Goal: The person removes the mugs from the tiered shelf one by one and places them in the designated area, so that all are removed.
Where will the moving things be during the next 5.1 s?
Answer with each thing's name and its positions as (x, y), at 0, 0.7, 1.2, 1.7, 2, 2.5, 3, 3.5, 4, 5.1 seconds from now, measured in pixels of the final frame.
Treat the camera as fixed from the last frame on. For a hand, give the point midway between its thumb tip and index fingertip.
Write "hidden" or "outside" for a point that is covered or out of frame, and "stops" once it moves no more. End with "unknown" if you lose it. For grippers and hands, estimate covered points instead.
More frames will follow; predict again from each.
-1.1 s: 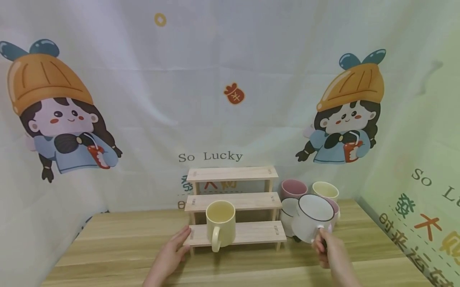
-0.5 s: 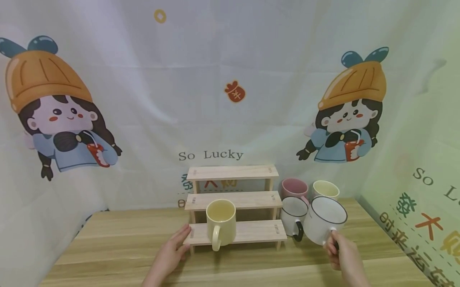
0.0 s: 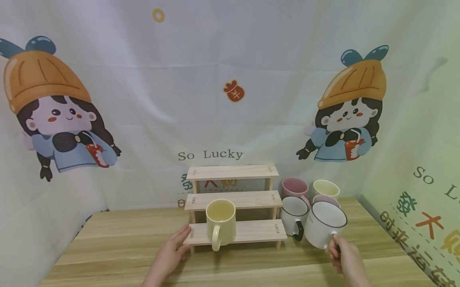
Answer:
white mug with black rim and handle: (326, 225) (319, 231) (317, 232) stops
right hand: (323, 236) (315, 242) (312, 243) (311, 245) (309, 245) (309, 241) (316, 233) (307, 225) (291, 228) (254, 233)

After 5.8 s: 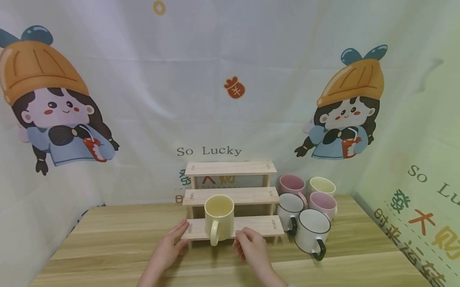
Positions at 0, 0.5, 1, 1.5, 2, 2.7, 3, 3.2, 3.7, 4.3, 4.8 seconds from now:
pale yellow mug: (219, 217) (219, 217) (220, 216) (220, 217) (222, 217) (228, 218) (234, 216) (238, 215) (254, 209) (281, 197) (322, 196)
right hand: (231, 229) (217, 227) (207, 227) (205, 230) (213, 231) (223, 230) (229, 229) (235, 228) (251, 222) (280, 211) (316, 210)

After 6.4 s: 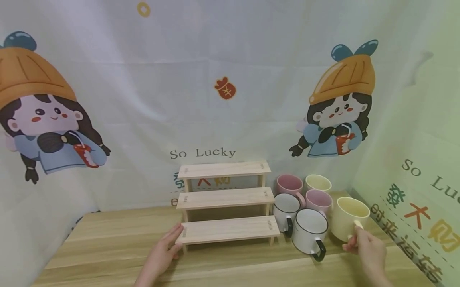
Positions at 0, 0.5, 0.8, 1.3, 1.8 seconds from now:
right hand: (338, 227) (335, 230) (334, 230) (331, 231) (330, 236)

